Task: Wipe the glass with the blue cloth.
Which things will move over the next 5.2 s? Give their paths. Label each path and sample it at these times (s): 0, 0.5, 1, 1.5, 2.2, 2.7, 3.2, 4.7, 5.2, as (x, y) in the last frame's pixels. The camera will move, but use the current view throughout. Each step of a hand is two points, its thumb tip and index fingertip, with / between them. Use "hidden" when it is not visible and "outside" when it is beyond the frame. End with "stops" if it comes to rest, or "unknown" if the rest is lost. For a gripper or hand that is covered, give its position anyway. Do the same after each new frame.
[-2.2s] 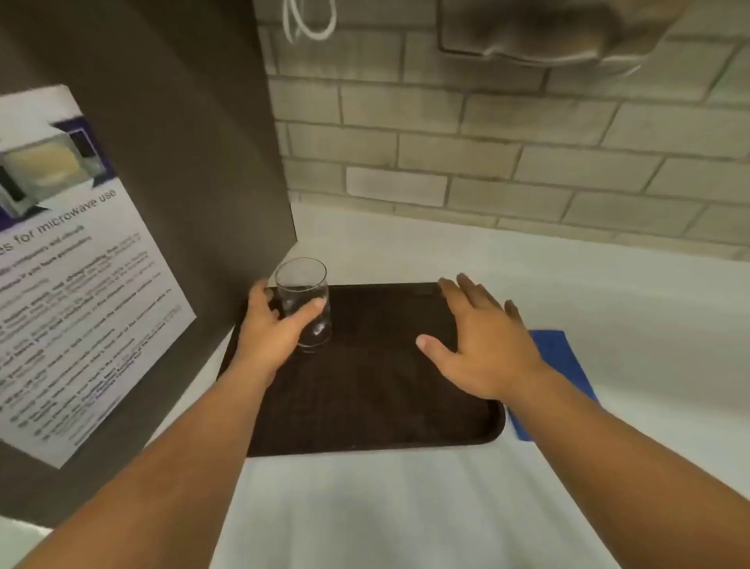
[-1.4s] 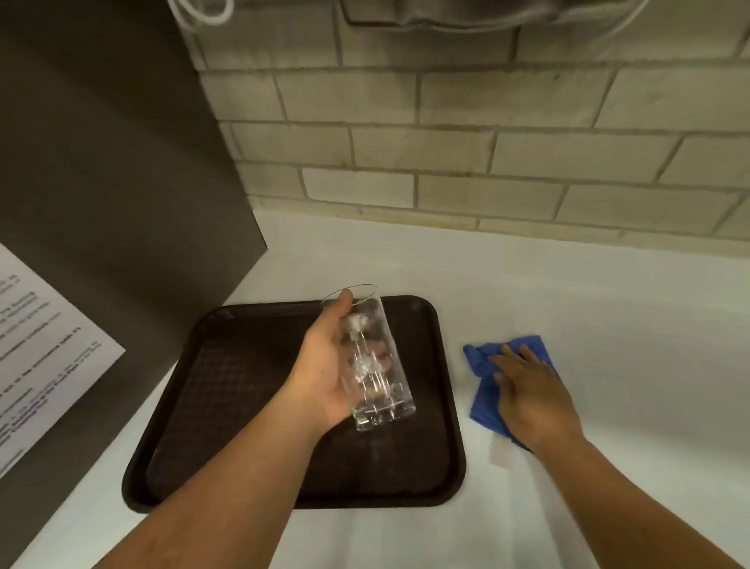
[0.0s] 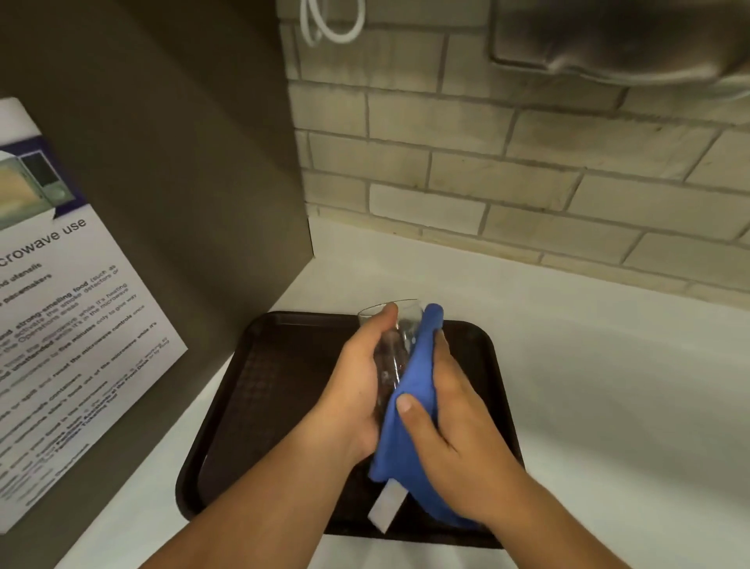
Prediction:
clear drinking glass: (394, 364) (395, 345) (406, 369) (400, 353) (400, 346) (396, 346) (408, 360) (420, 362) (402, 335)
blue cloth: (410, 417) (411, 380) (425, 359) (430, 374) (436, 380) (413, 393) (434, 370) (452, 366) (416, 326)
left hand: (395, 310)/(436, 342) (408, 300)/(444, 325) (406, 297)/(444, 317) (399, 284)/(440, 317) (374, 283)/(433, 314) (380, 281)/(426, 322) (396, 299)/(441, 329) (399, 289)/(448, 324) (406, 277)/(425, 307)
right hand: (400, 391)/(411, 327) (410, 335)/(405, 304) (433, 302)/(413, 312) (435, 317)/(412, 327) (435, 331)/(415, 345) (404, 362)/(397, 335) (438, 313)/(422, 342) (454, 314)/(430, 333) (413, 303)/(418, 269)

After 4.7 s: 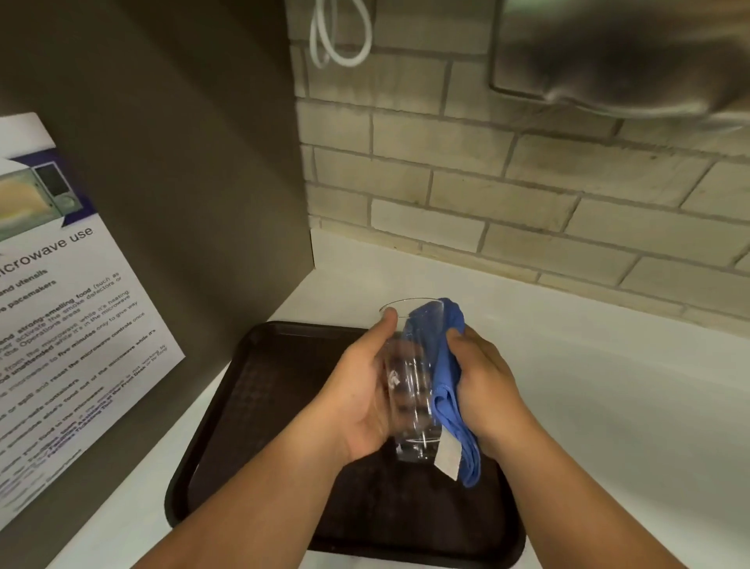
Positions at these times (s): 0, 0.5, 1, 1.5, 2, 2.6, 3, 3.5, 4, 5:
clear drinking glass: (414, 379) (397, 351) (409, 372) (396, 351) (392, 349) (410, 354) (411, 352) (398, 344) (409, 356) (399, 355)
blue cloth: (445, 385) (410, 345) (422, 358) (412, 386) (407, 378) (429, 340) (444, 362) (429, 362) (428, 335) (427, 313)
left hand: (396, 306)/(443, 342) (403, 294)/(421, 324) (390, 310)/(431, 335) (389, 301)/(415, 333) (392, 297)/(406, 328) (410, 293)/(420, 313) (397, 291)/(439, 320) (390, 289)/(431, 316) (381, 302)/(420, 321) (394, 301)/(418, 322)
right hand: (449, 332)/(425, 350) (409, 320)/(415, 286) (428, 309)/(410, 300) (404, 375)/(404, 342) (392, 375)/(407, 320) (432, 295)/(415, 284) (449, 304)/(419, 314) (435, 308)/(414, 332) (441, 292)/(411, 297) (407, 326)/(424, 282)

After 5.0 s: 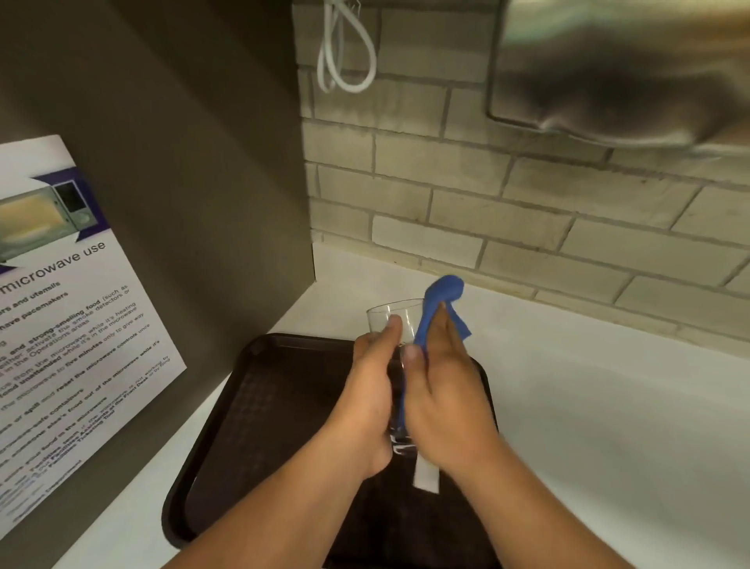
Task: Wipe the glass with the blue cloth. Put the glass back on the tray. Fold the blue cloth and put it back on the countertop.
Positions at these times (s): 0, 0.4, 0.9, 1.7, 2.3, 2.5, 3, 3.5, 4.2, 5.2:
clear drinking glass: (398, 370) (399, 367) (397, 349) (396, 347) (399, 365) (379, 320) (317, 390) (333, 400) stops
blue cloth: (427, 328) (429, 377) (418, 364) (413, 351) (420, 344) (411, 404) (443, 389) (496, 363) (618, 407) (555, 487)
left hand: (394, 317)/(417, 337) (382, 308)/(429, 345) (393, 314)/(435, 339) (398, 309)/(409, 328) (404, 311)/(409, 318) (398, 298)/(382, 290) (337, 391)/(316, 355) (469, 310)/(466, 323) (572, 381)/(575, 377) (580, 519)/(551, 427)
right hand: (407, 342)/(423, 299) (417, 355)/(419, 307) (401, 361)/(412, 322) (393, 353)/(419, 308) (427, 291)/(400, 310) (422, 328)/(379, 348) (506, 326)/(434, 333) (528, 347)/(475, 317) (662, 396)/(687, 391) (558, 470)/(557, 422)

